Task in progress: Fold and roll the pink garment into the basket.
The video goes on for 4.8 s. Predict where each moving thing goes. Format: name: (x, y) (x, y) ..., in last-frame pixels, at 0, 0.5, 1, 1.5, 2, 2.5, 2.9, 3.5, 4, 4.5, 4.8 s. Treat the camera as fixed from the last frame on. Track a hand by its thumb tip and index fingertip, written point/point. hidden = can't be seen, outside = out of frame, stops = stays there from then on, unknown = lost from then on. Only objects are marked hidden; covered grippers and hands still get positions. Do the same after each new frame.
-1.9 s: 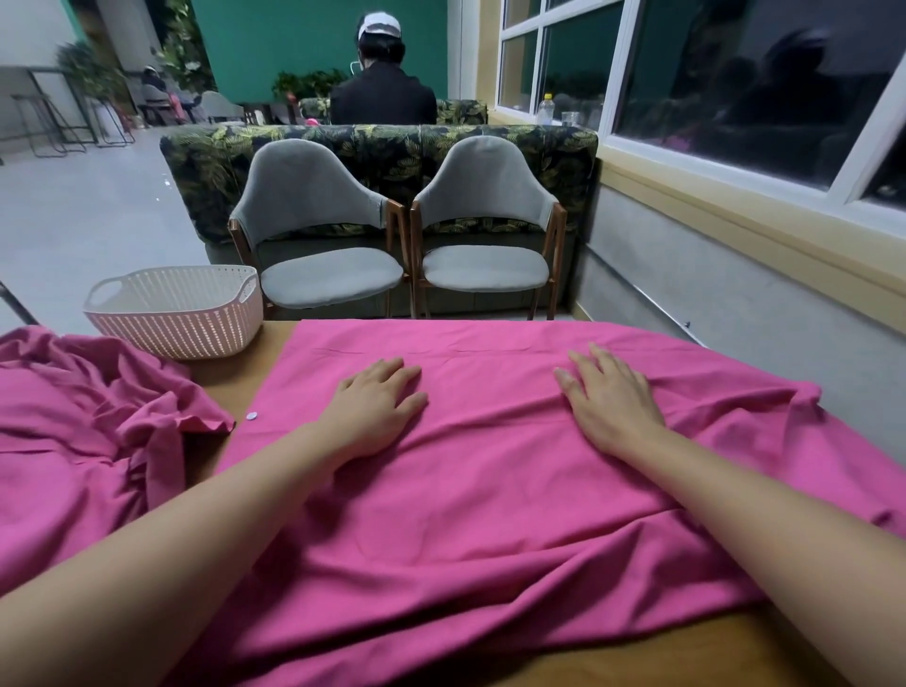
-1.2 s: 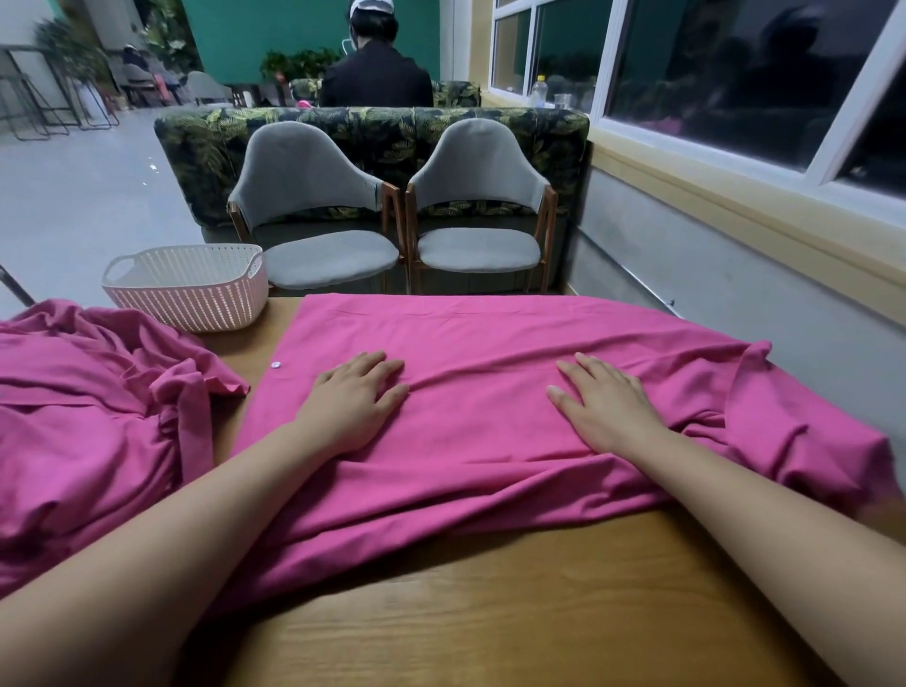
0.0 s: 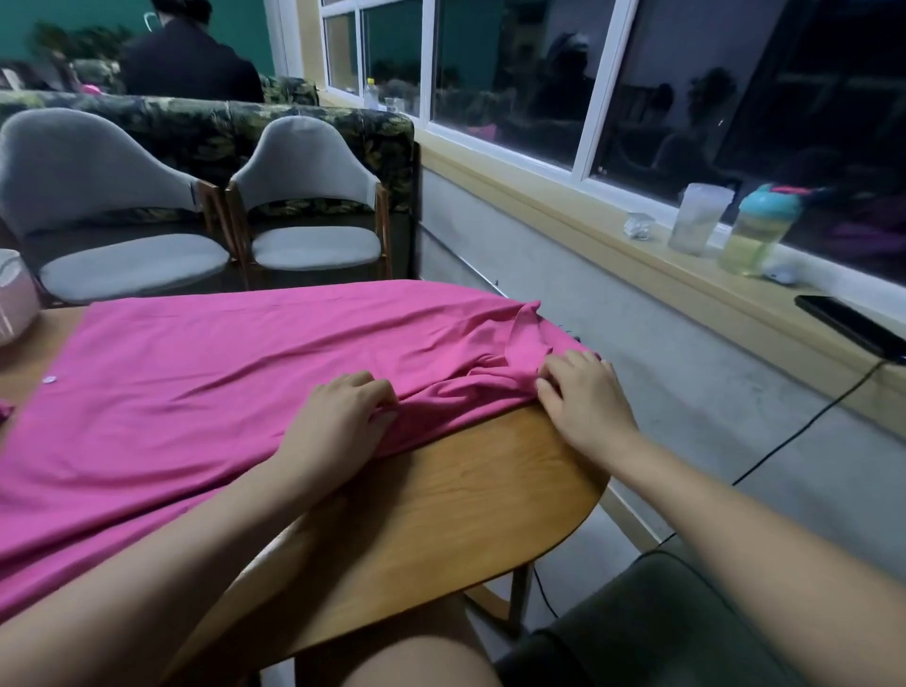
flat pink garment: (269, 385) (296, 388) (296, 392) (309, 385) (318, 385) (316, 387) (318, 394) (319, 392) (316, 403) (334, 419) (329, 418)
left hand: (390, 417)/(390, 409) (420, 474)/(415, 470) (469, 489)/(458, 474) (462, 461)/(448, 458) (478, 489)/(463, 478) (443, 460)/(436, 456) (461, 502)/(450, 497) (480, 490)/(461, 486) (400, 506)/(394, 488) (98, 562)/(83, 554) (57, 592)/(57, 572)
right hand: (544, 382)/(552, 387) (641, 361)/(633, 372) (609, 404)/(622, 423) (645, 381)/(649, 388) (691, 372)/(686, 376) (669, 388)/(669, 390) (669, 388)/(674, 380) (683, 376)/(697, 389) (593, 397)/(593, 394) (368, 483)/(369, 481) (328, 515)/(332, 515)

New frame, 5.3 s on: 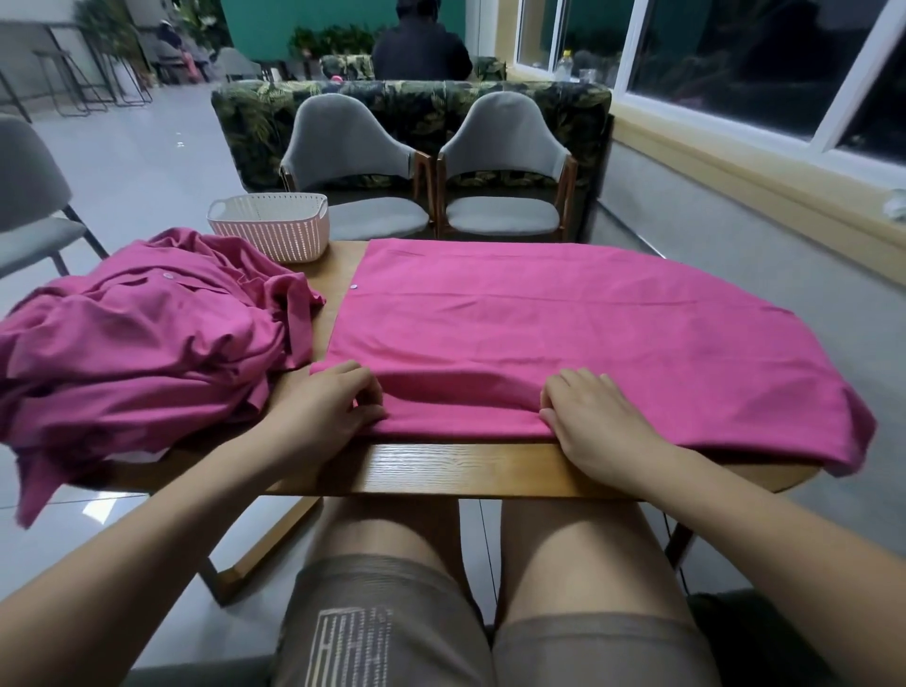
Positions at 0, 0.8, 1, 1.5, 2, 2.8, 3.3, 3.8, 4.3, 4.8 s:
flat pink garment: (555, 340) (559, 348) (559, 348) (560, 349) (558, 353) (560, 351) (555, 359) (558, 362) (554, 358) (561, 363)
left hand: (382, 412)/(374, 406) (345, 448)/(346, 437) (343, 451)/(331, 444) (327, 432)/(303, 411) (298, 430)/(301, 428) (296, 413)/(302, 387) (274, 438)/(285, 450) (455, 453)/(448, 444) (508, 459)/(506, 455) (550, 486)/(529, 474)
right hand: (543, 409)/(551, 409) (582, 461)/(573, 443) (606, 455)/(596, 435) (645, 455)/(621, 439) (625, 440)/(610, 436) (575, 436)/(582, 444) (560, 472)/(564, 475) (679, 467)/(672, 446) (779, 456)/(765, 454) (810, 500)/(789, 476)

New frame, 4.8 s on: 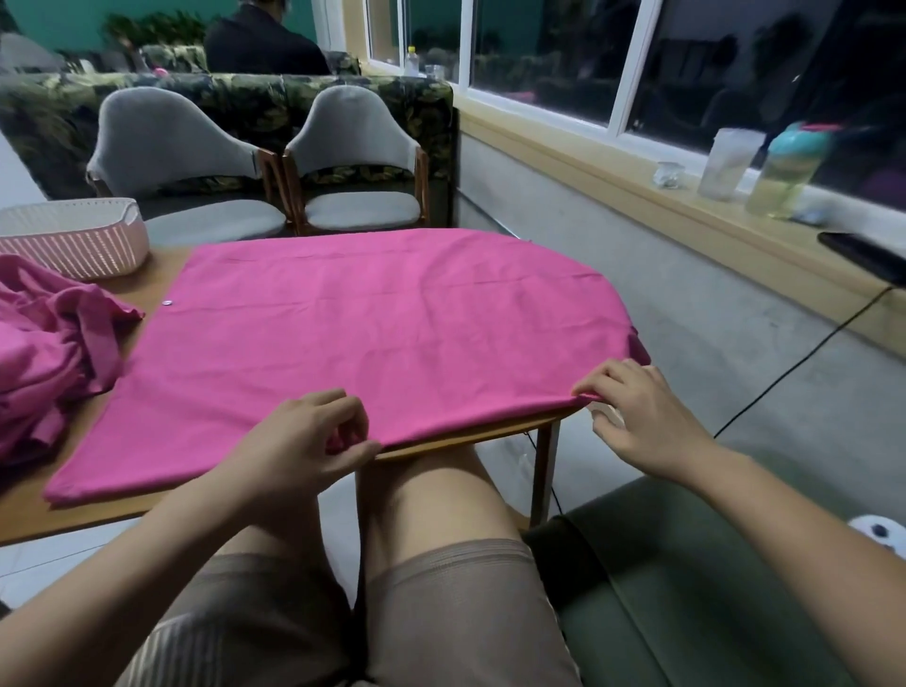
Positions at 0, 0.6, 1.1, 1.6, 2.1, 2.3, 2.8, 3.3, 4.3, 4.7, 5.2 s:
flat pink garment: (382, 336) (379, 341) (389, 342) (387, 343) (396, 337) (396, 337) (391, 345) (393, 319) (408, 295) (410, 308) (409, 353)
left hand: (377, 449)/(356, 442) (535, 426)/(537, 398) (552, 420)/(551, 389) (540, 422)/(564, 387) (407, 434)/(409, 370) (310, 454)/(307, 376) (219, 502)/(233, 432) (135, 439)/(146, 434) (228, 281)/(227, 281) (218, 303)/(221, 301) (196, 368)/(205, 358)
right hand: (595, 413)/(578, 397) (636, 383)/(641, 379) (653, 371)/(658, 366) (682, 364)/(689, 345) (495, 396)/(490, 356) (441, 426)/(436, 370) (429, 452)/(405, 395) (474, 374)/(470, 372) (426, 263)/(433, 269) (430, 275)/(437, 279) (454, 320)/(456, 317)

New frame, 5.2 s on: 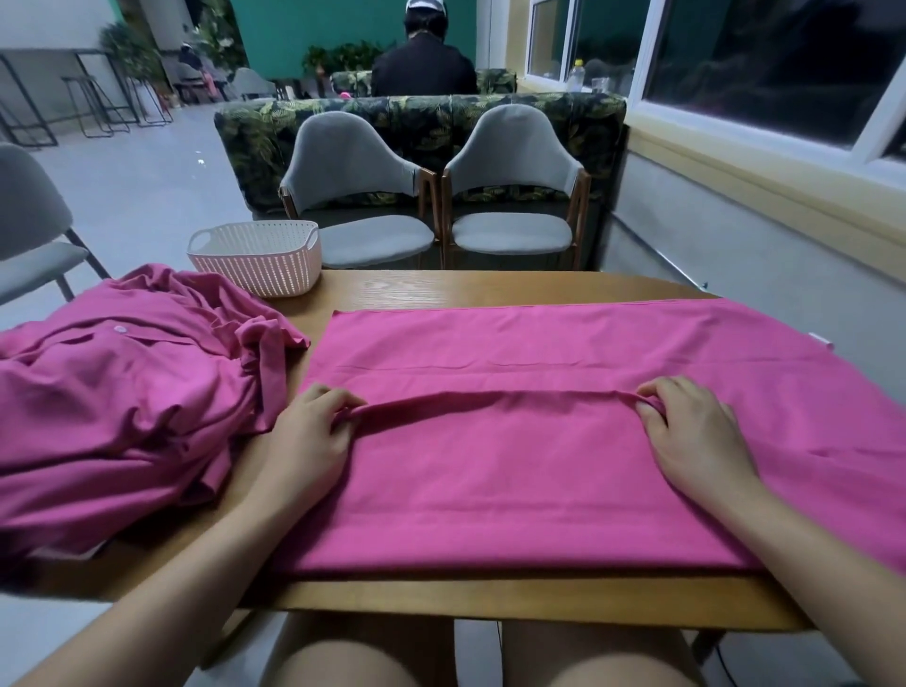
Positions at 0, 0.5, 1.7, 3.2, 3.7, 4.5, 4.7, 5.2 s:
flat pink garment: (580, 439) (578, 444) (552, 426) (552, 432) (558, 435) (578, 442) (576, 441) (568, 444)
left hand: (352, 419)/(362, 410) (335, 386)/(338, 383) (359, 339)/(355, 340) (334, 333)/(337, 332) (452, 317)/(445, 312) (601, 327)/(592, 328) stops
right hand: (646, 408)/(646, 403) (680, 377)/(677, 382) (612, 339)/(617, 341) (621, 328)/(623, 335) (621, 329)/(625, 335) (619, 325)/(623, 330) (658, 340)/(652, 323) (765, 441)/(767, 425)

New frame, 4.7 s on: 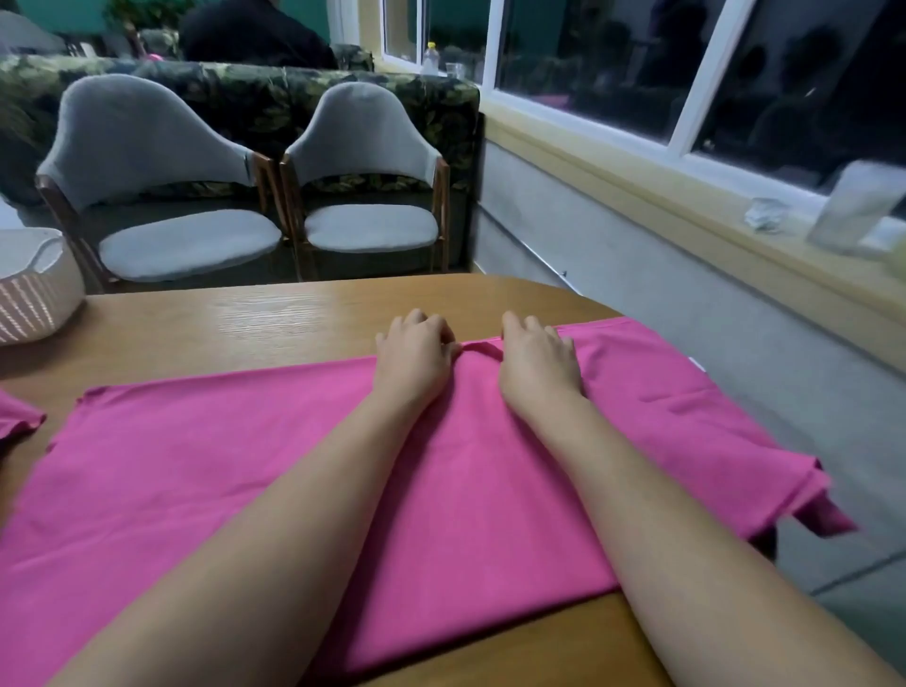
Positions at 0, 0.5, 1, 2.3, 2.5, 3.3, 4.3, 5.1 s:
flat pink garment: (446, 475) (437, 486) (446, 511) (448, 482) (442, 478) (434, 482) (436, 479) (468, 502)
left hand: (458, 343)/(448, 342) (457, 348)/(447, 347) (457, 365)/(447, 365) (453, 360)/(445, 363) (450, 357)/(442, 360) (443, 356)/(430, 359) (448, 355)/(440, 354) (523, 407)/(511, 406)
right hand: (517, 353)/(509, 334) (625, 458)/(625, 438) (681, 469)/(700, 466) (698, 347)/(705, 352) (697, 319)/(704, 323) (667, 330)/(663, 340) (744, 374)/(758, 374) (778, 502)/(781, 509)

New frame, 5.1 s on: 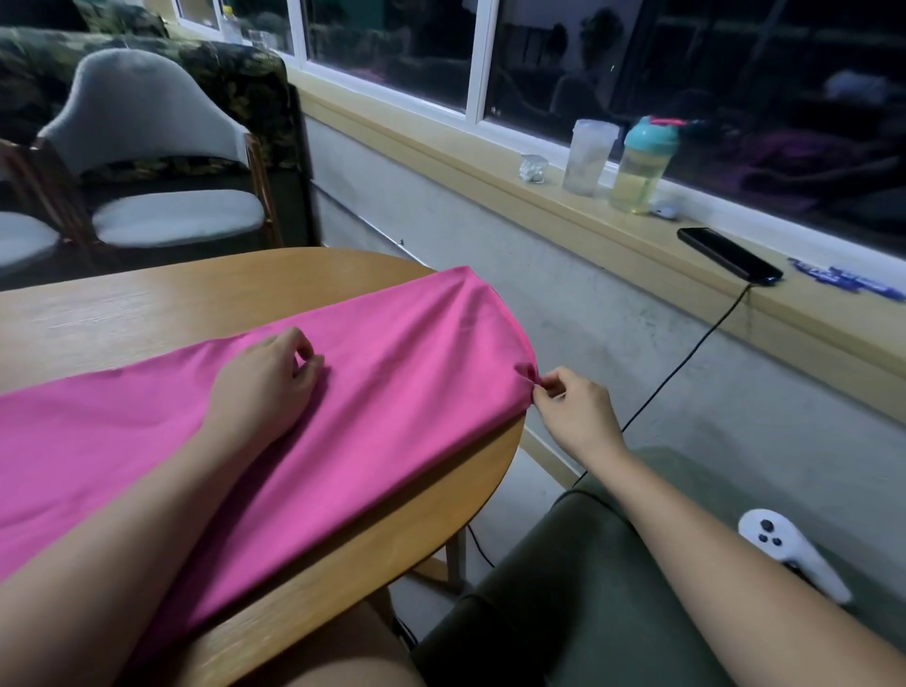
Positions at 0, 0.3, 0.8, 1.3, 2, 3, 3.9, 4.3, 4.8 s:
right hand: (533, 388)/(537, 393) (532, 389)/(526, 389) (590, 370)/(578, 368) (553, 385)/(549, 378) (545, 400)/(541, 384) (593, 378)/(571, 350) (552, 361)/(545, 365) (546, 381)/(542, 377) (573, 375)/(579, 369)

